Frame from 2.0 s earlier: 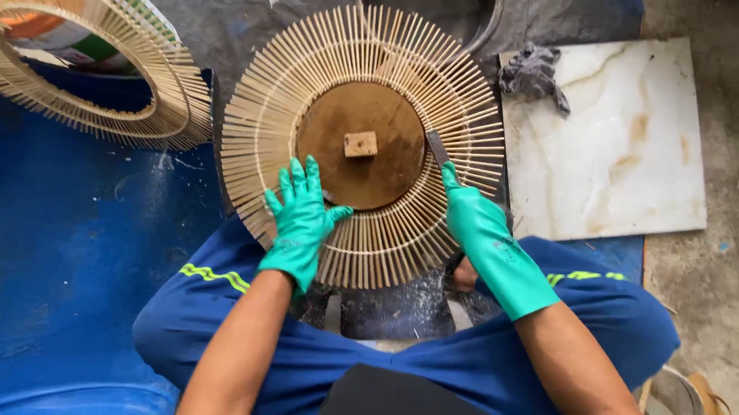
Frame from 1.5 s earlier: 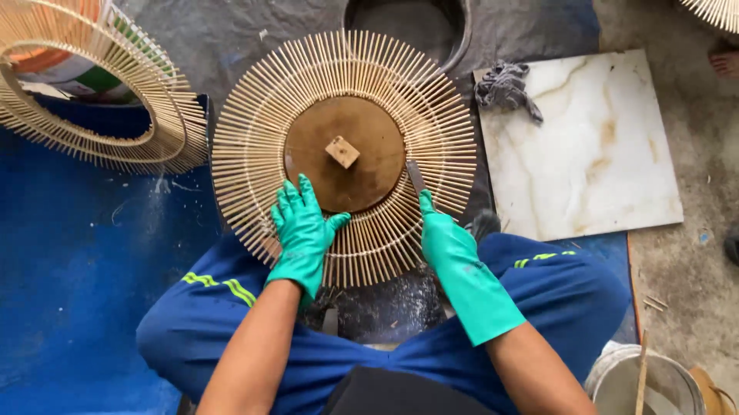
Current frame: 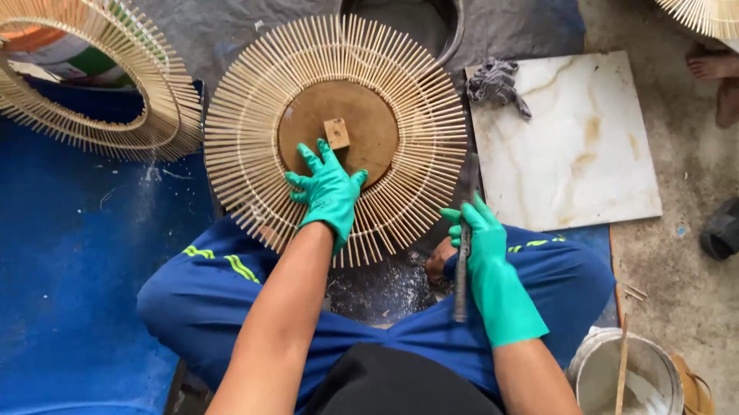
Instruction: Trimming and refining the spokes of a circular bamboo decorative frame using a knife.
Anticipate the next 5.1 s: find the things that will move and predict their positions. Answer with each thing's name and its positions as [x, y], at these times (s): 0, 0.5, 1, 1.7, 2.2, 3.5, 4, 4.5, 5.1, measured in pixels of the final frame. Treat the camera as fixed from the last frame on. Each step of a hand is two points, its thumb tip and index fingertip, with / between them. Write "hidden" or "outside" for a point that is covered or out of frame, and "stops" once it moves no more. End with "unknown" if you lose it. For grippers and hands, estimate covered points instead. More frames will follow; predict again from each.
long dark metal knife: [464, 251] [470, 241] [469, 235] [469, 240] [468, 238] [468, 237] [477, 239] [466, 233] [467, 231]

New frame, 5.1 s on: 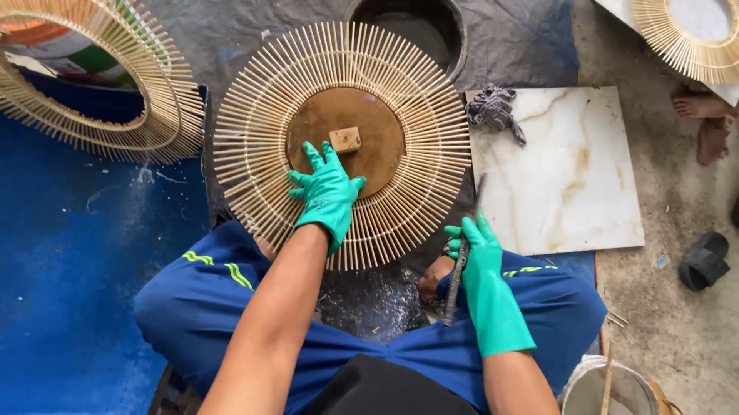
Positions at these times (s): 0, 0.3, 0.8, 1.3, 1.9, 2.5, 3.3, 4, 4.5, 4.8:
circular bamboo spoke frame with wooden center disc: [344, 144] [348, 145] [346, 147] [352, 145] [351, 144] [351, 148] [354, 153] stops
long dark metal knife: [464, 249] [470, 254] [461, 253] [471, 253] [473, 248] [473, 252] [474, 252] [475, 258] [479, 249] [479, 253]
left hand: [364, 181]/[324, 139] [364, 185]/[326, 139] [361, 183]/[324, 141] [360, 186]/[327, 140] [361, 185]/[328, 139] [364, 187]/[329, 141] [365, 188]/[334, 144] stops

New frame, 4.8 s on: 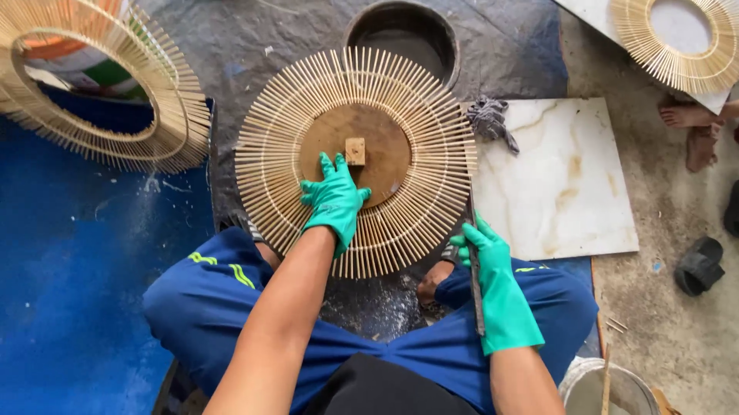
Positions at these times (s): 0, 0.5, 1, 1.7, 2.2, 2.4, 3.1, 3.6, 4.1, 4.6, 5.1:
long dark metal knife: [475, 257] [469, 255] [477, 263] [468, 258] [473, 262] [476, 264] [472, 262] [472, 264] [469, 273] [467, 260] [470, 266]
right hand: [467, 230]/[476, 215] [467, 229]/[475, 214] [466, 231]/[467, 220] [466, 232]/[471, 218] [465, 232]/[465, 221] [467, 231]/[467, 220] [471, 232]/[472, 220] [467, 234]/[465, 224] [460, 238]/[459, 231] [464, 237]/[465, 226] [462, 235]/[461, 225]

